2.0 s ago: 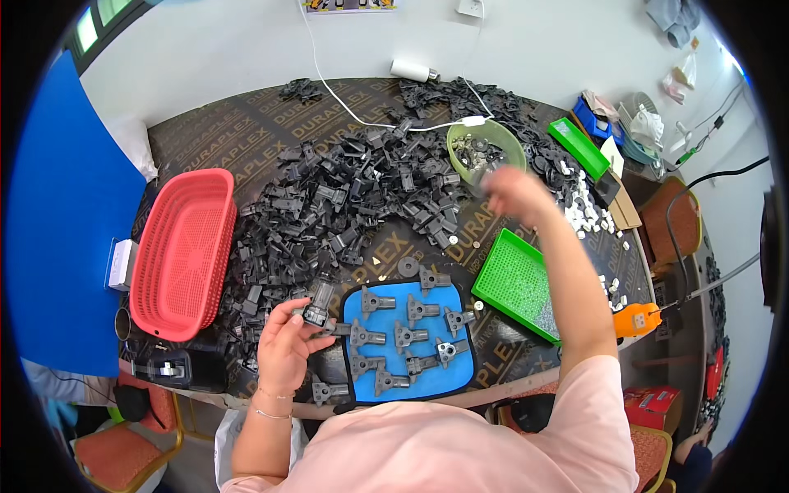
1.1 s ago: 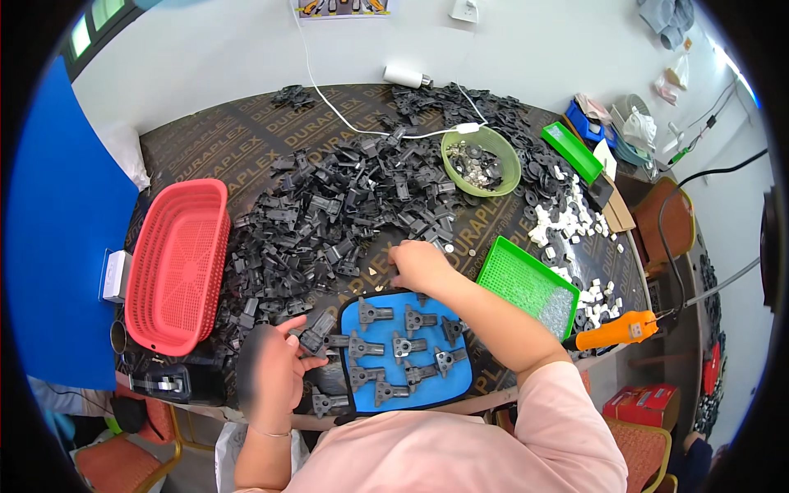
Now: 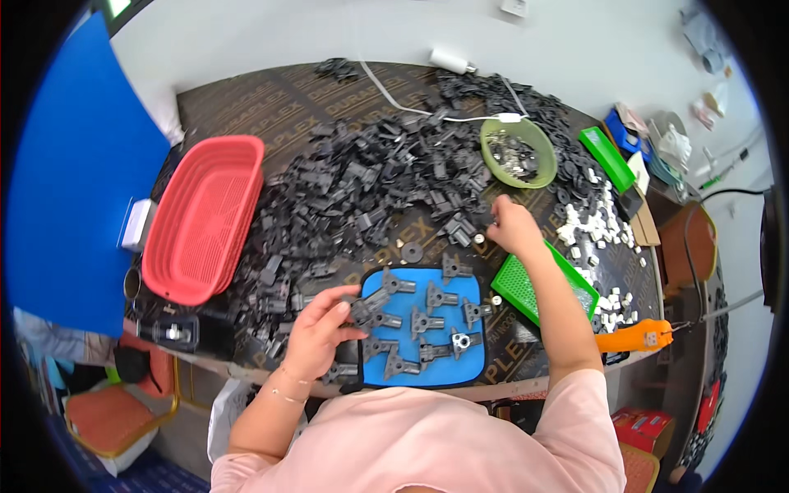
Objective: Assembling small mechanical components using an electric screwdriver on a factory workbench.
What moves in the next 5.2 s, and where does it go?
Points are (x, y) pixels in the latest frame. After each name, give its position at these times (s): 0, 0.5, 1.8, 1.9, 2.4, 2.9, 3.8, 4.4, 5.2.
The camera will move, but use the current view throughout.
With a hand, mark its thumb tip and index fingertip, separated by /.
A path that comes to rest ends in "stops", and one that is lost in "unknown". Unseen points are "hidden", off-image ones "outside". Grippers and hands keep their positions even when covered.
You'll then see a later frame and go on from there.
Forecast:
black plastic T-shaped bracket: (367, 307) (375, 327) (394, 345) (391, 346) (405, 369) (459, 366) stops
black plastic T-shaped bracket: (433, 352) (433, 352) (433, 352) (433, 352) (433, 352) (433, 352) (433, 352) (423, 339) (421, 350)
black plastic bracket piece: (459, 229) (459, 229) (459, 229) (459, 229) (459, 229) (459, 229) (478, 246) (465, 339) hidden
left hand: (343, 306)/(354, 288) (350, 326)/(364, 313) (368, 336)/(384, 323) (370, 340)/(381, 325) (398, 379)/(399, 347) (344, 329)/(338, 302) (413, 374)/(415, 348) (415, 362)/(419, 325) (414, 359)/(410, 316)
right hand: (494, 228)/(497, 212) (489, 236)/(490, 228) (409, 339)/(409, 320) (406, 341)/(406, 320) (431, 362)/(428, 351) (479, 355)/(489, 345) (467, 251)/(472, 242) (456, 351)/(463, 329) (427, 358)/(428, 338)

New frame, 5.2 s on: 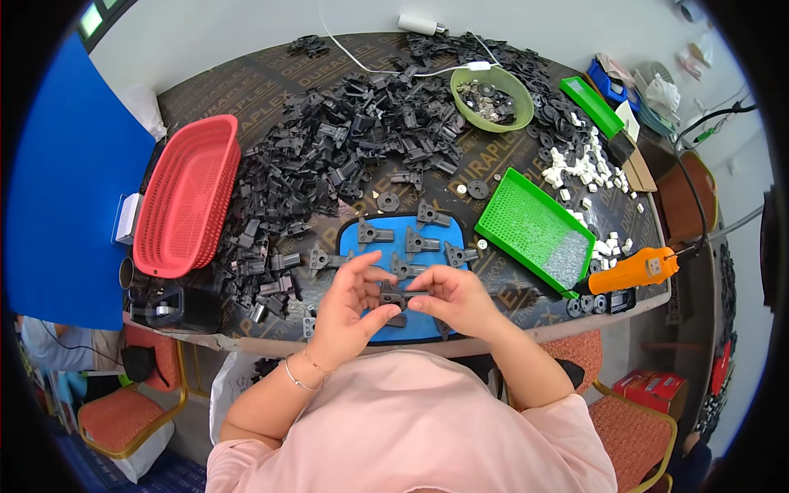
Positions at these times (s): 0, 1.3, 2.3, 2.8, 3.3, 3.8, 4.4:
black plastic T-shaped bracket: (399, 296) (389, 300) (421, 301) (425, 304) (414, 304) stops
orange electric screwdriver: (634, 270) (634, 270) (634, 270) (619, 251) (643, 255) stops
left hand: (393, 307)/(384, 259) (381, 305)/(381, 286) (411, 306)/(413, 285) (415, 317)/(422, 296) (408, 318)/(415, 304) (384, 319)/(384, 299) (370, 298)/(372, 284)
right hand: (409, 306)/(408, 285) (583, 252)/(599, 230) (611, 234)/(617, 227) (549, 287)/(549, 285) (476, 146)/(473, 129) (489, 118)/(479, 104) (481, 102)/(483, 97)

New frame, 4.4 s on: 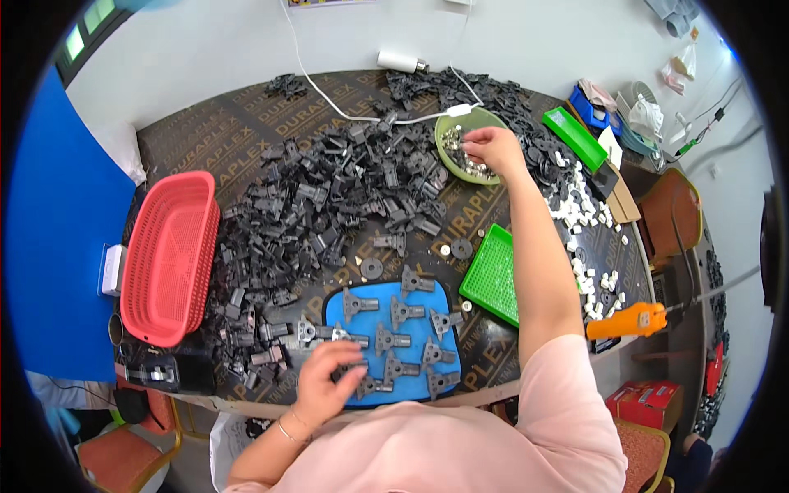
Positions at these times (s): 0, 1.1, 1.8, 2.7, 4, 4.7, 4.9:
handful of small metal inserts: (469, 145) (354, 390) (357, 375) (359, 383) (341, 385) (330, 380) (327, 380)
left hand: (359, 369)/(359, 356) (356, 375)/(366, 364) (356, 361)/(360, 352) (362, 365)/(369, 357) (344, 368)/(346, 359) (331, 362)/(335, 353) (327, 359)/(332, 352)
right hand: (462, 155)/(463, 148) (406, 322)/(407, 317) (413, 317)/(408, 309) (377, 369)/(378, 361) (365, 303)/(368, 294) (347, 359)/(343, 352) (355, 338)/(356, 335)

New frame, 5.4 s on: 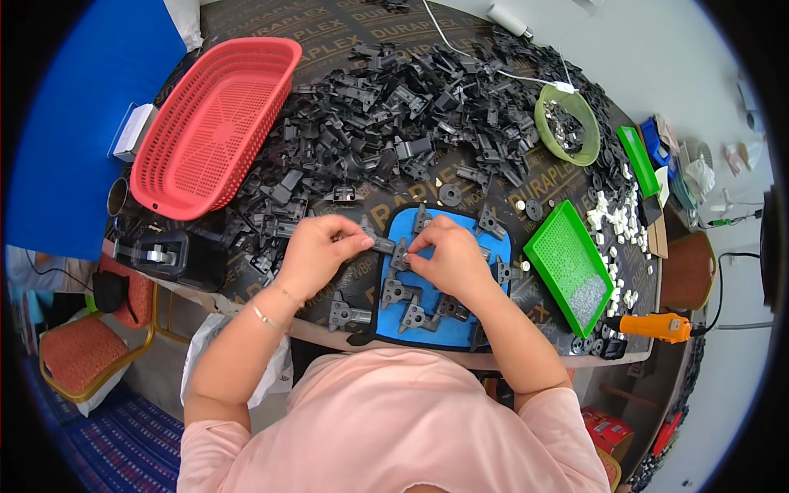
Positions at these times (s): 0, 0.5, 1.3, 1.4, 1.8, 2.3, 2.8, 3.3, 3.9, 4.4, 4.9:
handful of small metal inserts: hidden hidden (366, 300) (367, 306) (347, 298) (345, 299) (357, 297) (346, 296) (333, 296) (316, 303) (324, 307)
left hand: (367, 242)/(364, 241) (369, 231)/(361, 226) (378, 282)/(393, 264) (380, 283)/(389, 272) (358, 276)/(364, 272) (349, 289)/(345, 288) (351, 297)/(351, 293) (358, 303)/(360, 294) (339, 282)/(345, 266) (316, 277)/(322, 264) (325, 279)/(332, 270)
right hand: (412, 261)/(418, 252) (410, 261)/(414, 251) (397, 290)/(393, 279) (399, 291)/(399, 282) (406, 287)/(406, 281) (405, 284)/(407, 276) (387, 299)/(382, 283) (391, 309)/(386, 294) (409, 312)/(414, 304) (404, 308)/(407, 306) (436, 326)/(432, 321)

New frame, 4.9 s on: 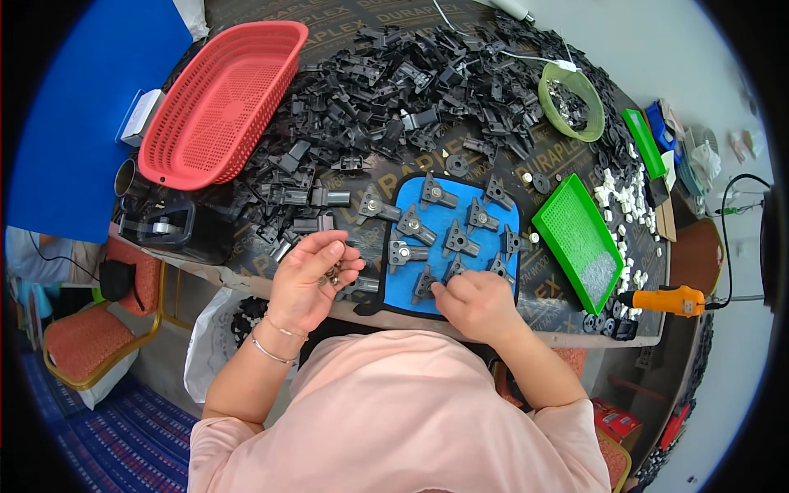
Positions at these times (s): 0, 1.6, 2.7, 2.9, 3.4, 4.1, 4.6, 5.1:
handful of small metal inserts: (330, 275) (297, 283) (366, 271) (371, 272) (383, 280) (395, 286) stops
left hand: (332, 246)/(339, 237) (293, 264)/(303, 250) (369, 266)/(379, 234) (377, 264)/(385, 234) (390, 273)/(398, 243) (402, 278)/(413, 247) stops
right hand: (445, 297)/(441, 292) (360, 279)/(364, 270) (456, 251)/(458, 244) (469, 277)/(470, 275) (461, 280)/(469, 272) (418, 301)/(413, 289) (462, 245)/(468, 241) (459, 243)/(467, 236)

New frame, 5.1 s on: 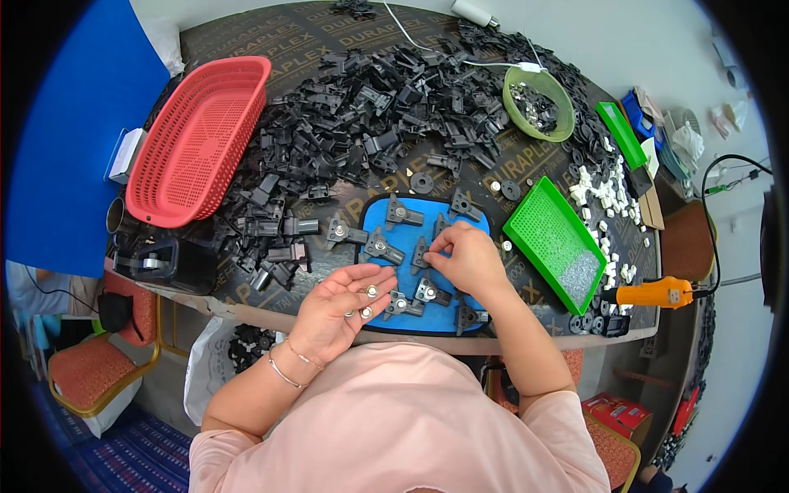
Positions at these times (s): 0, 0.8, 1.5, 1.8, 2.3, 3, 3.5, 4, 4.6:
handful of small metal inserts: (364, 306) (381, 309) (368, 316) (367, 302) (381, 303) (374, 312) (378, 309) (388, 300) (396, 303)
left hand: (372, 294)/(376, 267) (383, 304)/(394, 274) (375, 290)/(385, 277) (369, 273)/(387, 267) (373, 272)/(398, 256) (375, 287)/(396, 270) (374, 273)/(400, 267) (378, 258)/(412, 255) (386, 264)/(420, 260)
right hand: (430, 258)/(437, 251) (397, 311)/(393, 295) (468, 210)/(469, 202) (469, 215)/(466, 208) (399, 296)/(388, 282) (488, 257)/(490, 255) (481, 255)/(486, 250) (407, 314)/(405, 300) (419, 313)/(416, 298)

